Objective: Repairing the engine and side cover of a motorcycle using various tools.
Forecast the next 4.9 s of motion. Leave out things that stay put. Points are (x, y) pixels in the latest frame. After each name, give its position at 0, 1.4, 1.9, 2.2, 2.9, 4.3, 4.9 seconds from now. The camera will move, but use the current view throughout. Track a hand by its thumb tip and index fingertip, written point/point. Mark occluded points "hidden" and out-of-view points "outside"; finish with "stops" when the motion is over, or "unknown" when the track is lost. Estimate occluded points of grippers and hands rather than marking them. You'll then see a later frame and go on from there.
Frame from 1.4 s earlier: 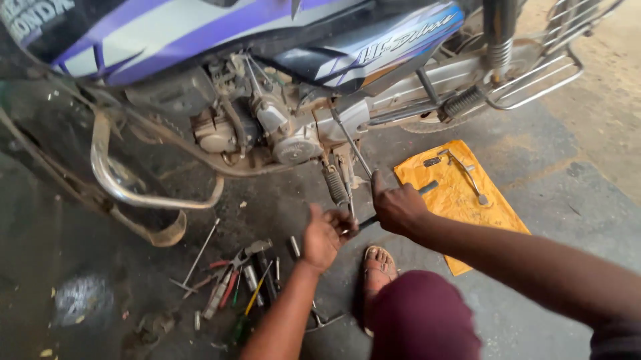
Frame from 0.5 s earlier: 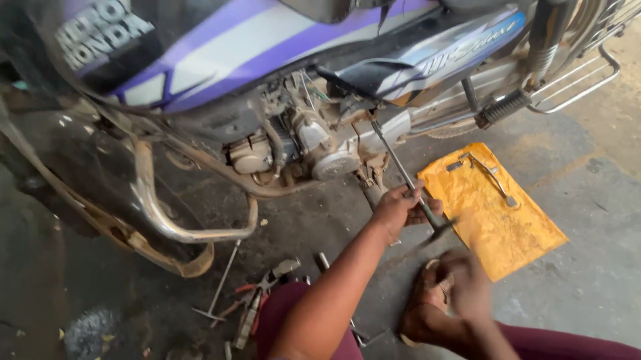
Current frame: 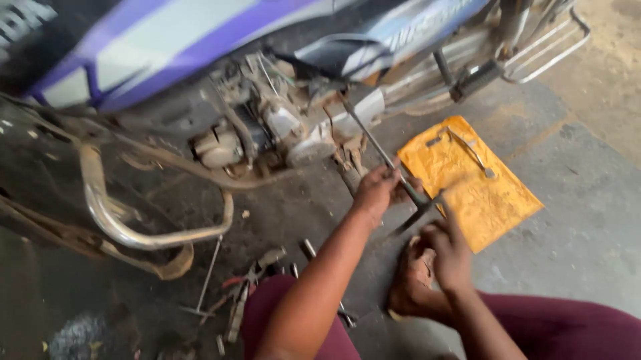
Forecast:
T-handle socket wrench with dark green handle: (393, 167) (389, 169) (387, 172) (375, 191) (368, 192) stops
left hand: (396, 174)/(400, 163) (396, 173)/(401, 168) (394, 181)/(396, 177) (386, 201)/(388, 199) (370, 191)/(374, 193) (382, 201)/(388, 204) (381, 201)/(384, 201)
right hand: (426, 239)/(420, 225) (426, 237)/(421, 216) (415, 249)/(410, 230) (411, 250)/(405, 243) (393, 230)/(392, 220) (411, 247)/(413, 227) (404, 251)/(398, 245)

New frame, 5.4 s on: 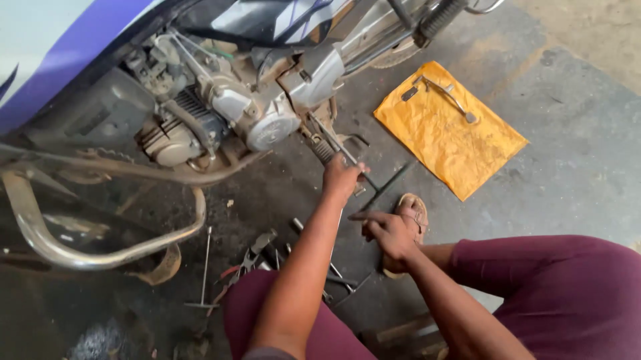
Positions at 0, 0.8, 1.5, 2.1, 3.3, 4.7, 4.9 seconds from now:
T-handle socket wrench with dark green handle: (350, 158) (354, 164) (353, 165) (365, 161) (363, 162) (373, 201) (385, 206)
grey metal sprocket cover: (314, 81) (314, 81) (320, 77) (329, 70) (330, 66) (388, 80) (427, 99)
left hand: (361, 170)/(359, 167) (364, 170)/(351, 154) (362, 167)/(363, 169) (374, 161)/(374, 164) (384, 175)/(376, 157) (391, 224)/(388, 206) (395, 230)/(395, 215)
right hand: (385, 217)/(378, 217) (358, 110)/(372, 81) (340, 69)/(342, 60) (343, 66)/(350, 67) (344, 66)/(361, 71) (407, 86)/(405, 86) (448, 103)/(442, 106)

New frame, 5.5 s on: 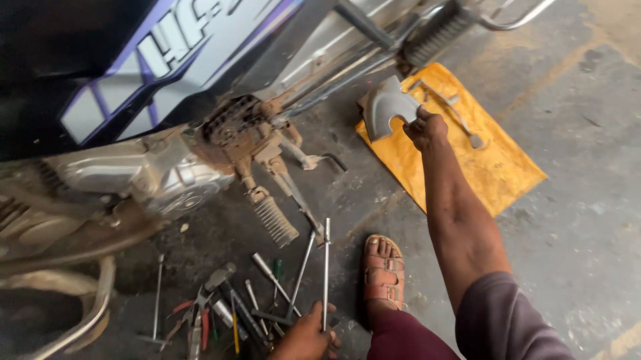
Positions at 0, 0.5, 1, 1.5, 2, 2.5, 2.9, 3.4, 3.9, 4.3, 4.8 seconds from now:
T-handle socket wrench with dark green handle: (325, 295) (295, 328) (225, 280) (188, 277) (135, 293) (125, 319) (178, 272) (176, 271) (187, 266) (179, 259) (177, 259)
grey metal sprocket cover: (389, 106) (365, 121) stops
left hand: (330, 334)/(334, 312) (303, 350)/(303, 347) (222, 304)/(227, 256) (176, 264)/(135, 208) outside/(184, 303) outside (179, 285)/(211, 271) (185, 293)/(205, 249) (190, 283)/(206, 243) (190, 277)/(206, 263) (196, 269)/(209, 259)
right hand: (423, 105)/(424, 112) (408, 172)/(410, 168) outside/(306, 304) (208, 341)/(217, 297) (211, 323)/(203, 310) (193, 344)/(181, 291) outside/(232, 337) outside/(235, 352) outside/(253, 355) outside/(245, 346) outside/(251, 350)

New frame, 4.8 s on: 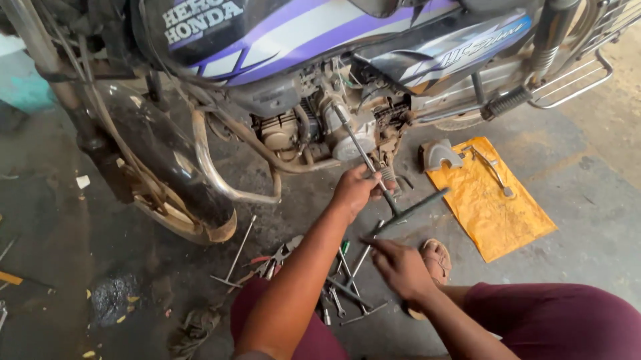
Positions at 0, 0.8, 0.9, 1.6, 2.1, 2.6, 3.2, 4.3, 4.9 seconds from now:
T-handle socket wrench with dark green handle: (372, 168) (363, 197) (355, 202) (361, 197) (349, 195) (363, 188) (353, 185) stops
left hand: (378, 178)/(385, 175) (371, 199)/(371, 194) (360, 202)/(360, 199) (373, 209)/(358, 219) (371, 230)/(355, 240) (359, 186)/(371, 188) (354, 174)/(349, 173) (350, 173)/(345, 164) (352, 174)/(347, 172)
right hand: (402, 244)/(396, 237) (398, 270)/(393, 272) (400, 268)/(394, 267) (403, 231)/(398, 220) (386, 233)/(391, 225) (388, 233)/(373, 209) (362, 215)/(350, 201) (363, 218)/(348, 209) (367, 217)/(350, 214)

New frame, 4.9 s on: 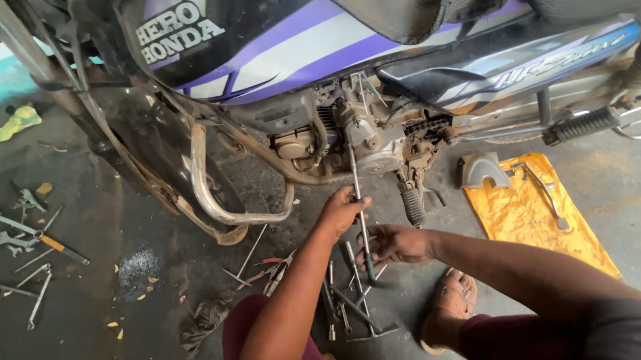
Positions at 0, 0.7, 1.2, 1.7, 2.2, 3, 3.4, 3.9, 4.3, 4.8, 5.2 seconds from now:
T-handle socket wrench with dark green handle: (363, 218) (417, 218) (427, 215) (421, 206) (416, 215) (420, 216) (421, 217) (421, 216) (419, 214) (418, 217) (425, 225)
left hand: (368, 200)/(364, 195) (413, 197)/(417, 196) (436, 206)/(425, 191) (480, 273)/(470, 283) (411, 281)/(410, 295) (432, 207)/(421, 209) (421, 204)/(424, 201) (419, 204)/(416, 199) (418, 200)/(414, 196) (420, 203)/(417, 189) (428, 214)/(427, 205)
right hand: (374, 259)/(357, 247) (422, 256)/(407, 249) (432, 237)/(418, 246) (424, 268)/(418, 248) (422, 242)/(416, 241) (426, 265)/(422, 248) (432, 262)/(414, 243) (423, 259)/(415, 237) (425, 259)/(415, 239) (428, 257)/(411, 248) (431, 271)/(412, 260)

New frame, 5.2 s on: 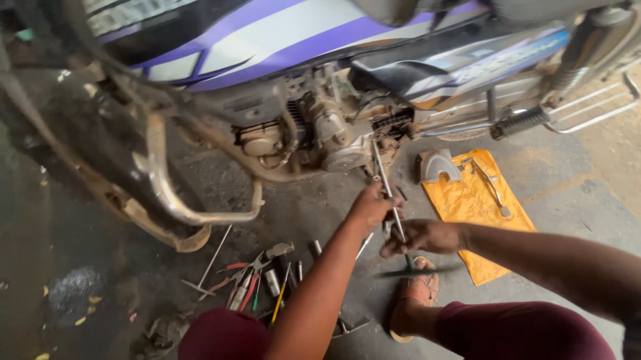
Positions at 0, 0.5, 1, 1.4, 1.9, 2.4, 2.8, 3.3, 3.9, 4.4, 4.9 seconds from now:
T-handle socket wrench with dark green handle: (394, 210) (359, 228) (367, 223) (363, 217) (350, 229) (354, 235) (353, 235) (357, 232) (353, 238) (349, 258) hidden
left hand: (396, 199)/(395, 192) (358, 217)/(353, 203) (367, 215)/(362, 208) (385, 261)/(369, 262) (336, 223)/(346, 229) (354, 222)/(354, 212) (356, 221)/(349, 209) (360, 225)/(343, 210) (351, 223)/(346, 206) (353, 235)/(349, 231) (317, 240)/(305, 237)
right hand: (402, 254)/(383, 245) (366, 275)/(369, 273) (380, 256)/(378, 259) (376, 265)/(379, 252) (356, 263)/(345, 247) (360, 268)/(346, 248) (362, 268)/(349, 253) (356, 271)/(353, 258) (362, 272)/(348, 258) (353, 277)/(346, 270) (339, 179)/(338, 178)

